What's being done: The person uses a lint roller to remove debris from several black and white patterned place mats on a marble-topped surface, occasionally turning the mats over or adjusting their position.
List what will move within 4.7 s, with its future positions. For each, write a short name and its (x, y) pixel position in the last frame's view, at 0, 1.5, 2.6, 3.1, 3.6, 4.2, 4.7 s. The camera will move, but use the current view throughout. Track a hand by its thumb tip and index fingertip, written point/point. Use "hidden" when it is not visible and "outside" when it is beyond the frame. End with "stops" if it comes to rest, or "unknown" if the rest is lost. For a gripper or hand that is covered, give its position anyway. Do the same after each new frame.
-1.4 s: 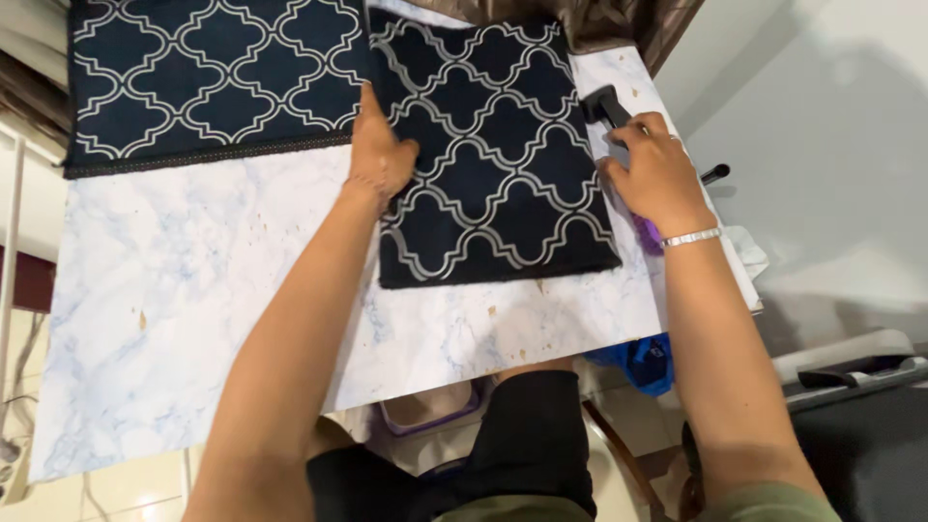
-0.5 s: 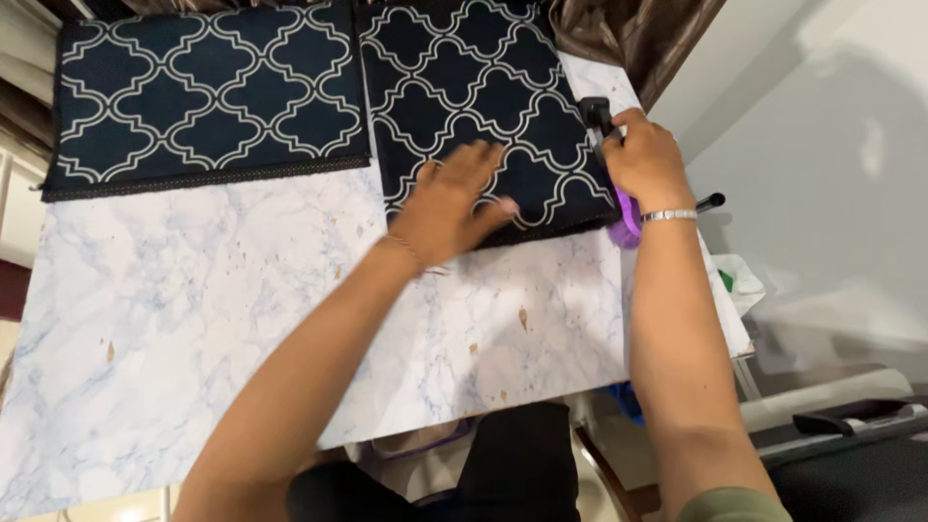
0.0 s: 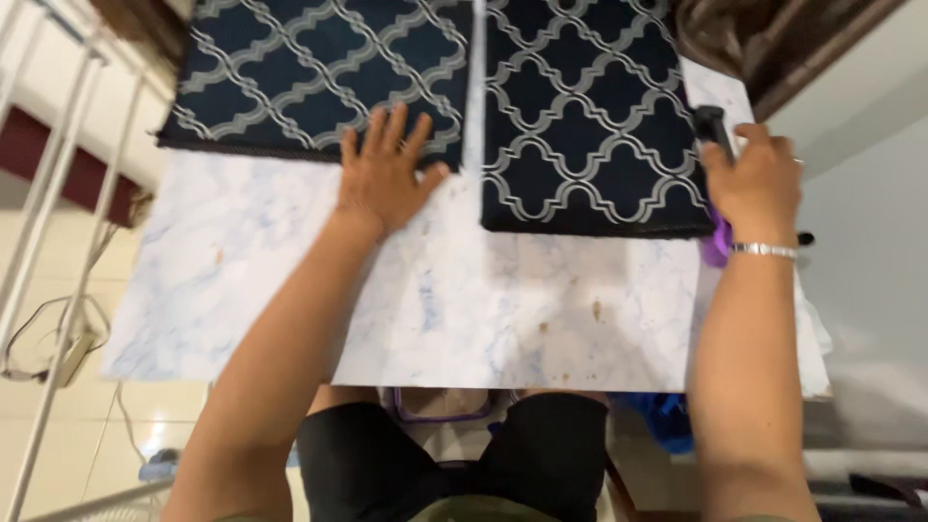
navy and white patterned mat: (326, 65) (378, 143) (426, 238) (432, 228) stops
left hand: (446, 167)/(422, 113) (291, 287)/(239, 273) (296, 380)/(322, 307) (321, 370)/(326, 312) (291, 320)/(274, 266) (401, 264)/(397, 209) (528, 216)/(532, 166)
right hand: (713, 144)/(740, 127) (566, 186)/(552, 116) (493, 357)/(503, 290) (499, 347)/(506, 279) (473, 369)/(488, 294) (491, 364)/(514, 297) (525, 340)/(537, 284)

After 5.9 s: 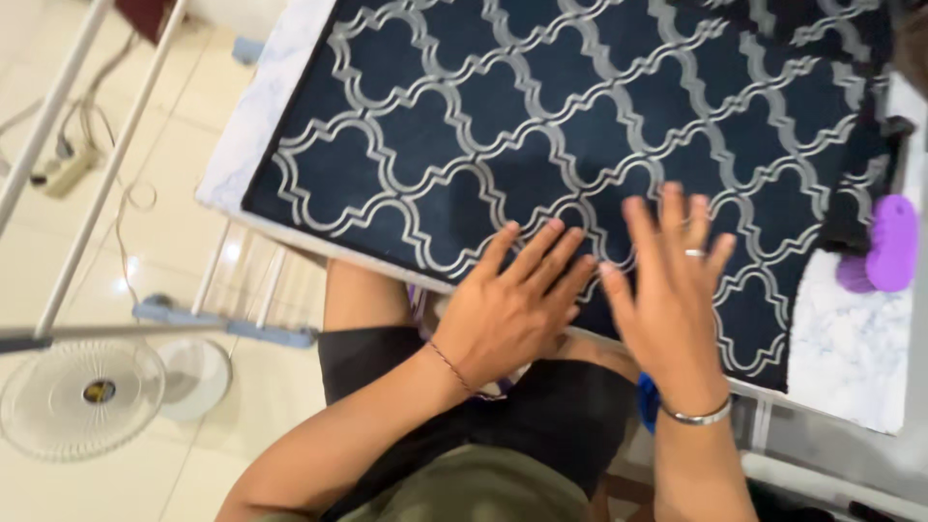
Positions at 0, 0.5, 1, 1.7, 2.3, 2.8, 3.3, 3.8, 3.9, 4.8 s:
purple scrub brush: (890, 244) (890, 244) (890, 244) (890, 244) (890, 244) (890, 244) (887, 240) (729, 77) (719, 64) (743, 85)
left hand: (569, 303)/(584, 248) (303, 165)/(290, 117) (380, 229)/(381, 194) (388, 223)/(391, 191) (395, 220)/(399, 193) (390, 205)/(391, 190) (652, 353)/(678, 295) (659, 112)/(673, 58) (657, 110)/(667, 60) (665, 107)/(679, 49)
right hand: (611, 267)/(637, 207) (572, 267)/(587, 207) (376, 129)/(357, 47) (379, 79)/(370, 30) (414, 3)/outside (682, 163)/(720, 114) (862, 249)/(921, 220) (701, 97)/(733, 30) (705, 91)/(726, 28) (724, 122)/(737, 54)

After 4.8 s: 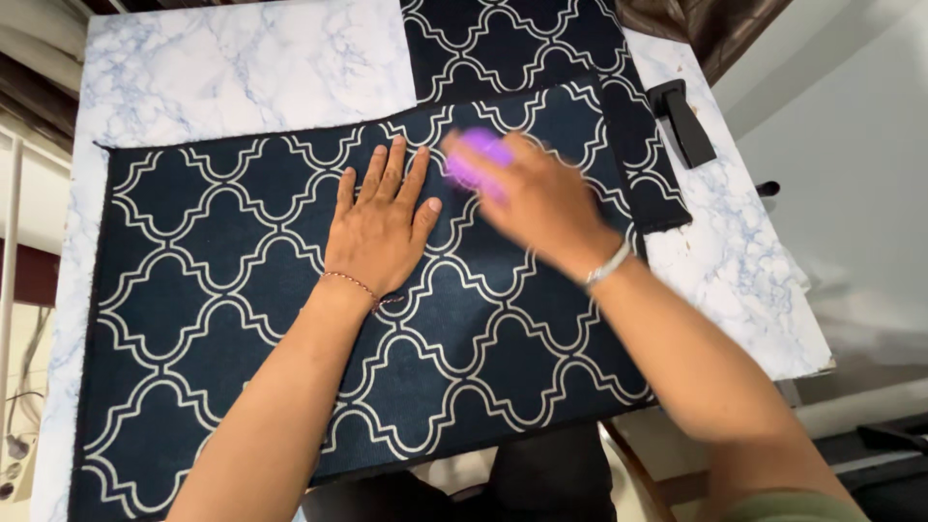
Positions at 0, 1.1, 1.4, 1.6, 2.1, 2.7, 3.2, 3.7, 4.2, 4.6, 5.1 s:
purple scrub brush: (481, 160) (500, 155) (485, 180) (531, 143) (490, 172) (506, 147) (547, 109) (492, 152) (248, 370) (123, 221) (96, 256)
left hand: (435, 203)/(421, 148) (424, 205)/(422, 156) (424, 202)/(421, 154) (423, 205)/(425, 158) (418, 205)/(424, 159) (418, 204)/(423, 159) (419, 204)/(423, 159) (372, 256)/(358, 201) (196, 399)/(140, 357) (192, 409)/(136, 366) (171, 427)/(135, 391)
right hand: (490, 192)/(454, 145) (507, 180)/(470, 133) (500, 201)/(460, 161) (533, 161)/(498, 112) (502, 200)/(463, 158) (521, 169)/(484, 124) (551, 128)/(524, 77) (499, 167)/(469, 118) (296, 370)/(210, 364) (182, 228)/(114, 202) (149, 260)/(72, 237)

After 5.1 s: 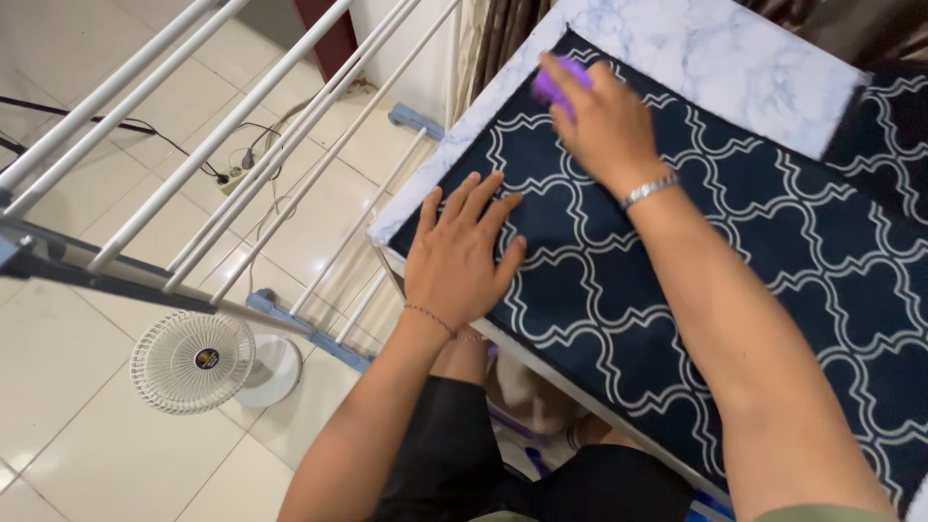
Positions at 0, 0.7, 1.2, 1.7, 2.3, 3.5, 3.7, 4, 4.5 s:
purple scrub brush: (564, 84) (553, 206) (587, 32) (527, 150) (534, 251) (515, 297) (496, 233) (523, 159) (459, 258)
left hand: (519, 241)/(514, 197) (486, 262)/(486, 253) (479, 272)/(489, 261) (481, 263)/(487, 255) (437, 261)/(448, 232) (427, 240)/(435, 217) (428, 238)/(428, 227) (420, 242)/(425, 233) (409, 246)/(419, 233)
right hand: (556, 112)/(543, 58) (540, 238)/(522, 180) (589, 33)/(594, 30) (518, 181)/(504, 126) (520, 274)/(494, 226) (506, 324)/(468, 279) (492, 254)/(465, 215) (515, 184)/(499, 140) (463, 281)/(427, 243)

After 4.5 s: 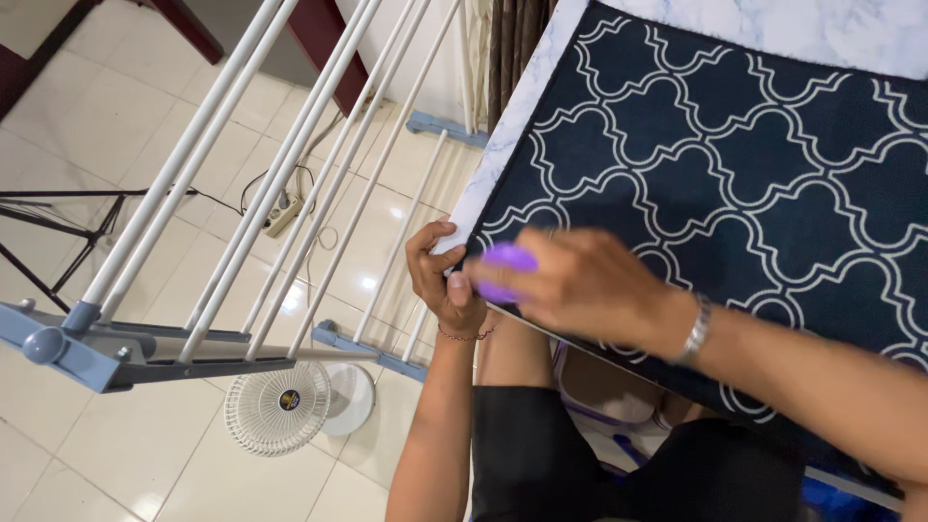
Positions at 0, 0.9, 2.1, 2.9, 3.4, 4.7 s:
purple scrub brush: (505, 273) (512, 273) (541, 211) (668, 248) outside outside
left hand: (454, 271)/(459, 254) (451, 274)/(458, 255) (450, 267)/(453, 251) (461, 243)/(464, 233) (735, 315)/(750, 263) outside
right hand: (514, 294)/(470, 267) (525, 281)/(477, 255) (545, 245)/(497, 229) (659, 279)/(625, 239) outside outside

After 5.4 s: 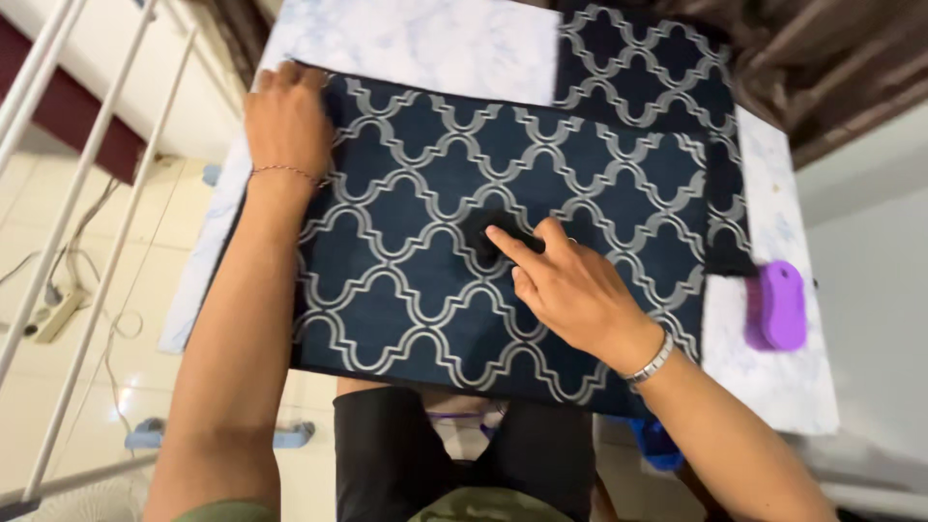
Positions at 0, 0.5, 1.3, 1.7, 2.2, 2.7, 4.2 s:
black lint brush: (519, 242) (350, 114) (325, 87) (421, 96) (336, 70) (518, 115) (501, 206)
left hand: (316, 102)/(328, 81) (284, 115)/(279, 97) (296, 117)/(290, 93) (293, 114)/(308, 99) (292, 114)/(307, 99) (297, 112)/(312, 96) (383, 140)/(370, 92)
right hand: (516, 275)/(492, 231) (368, 134)/(343, 100) (337, 116)/(316, 77) (425, 119)/(417, 85) (347, 85)/(334, 54) (521, 131)/(519, 103) (504, 223)/(508, 196)

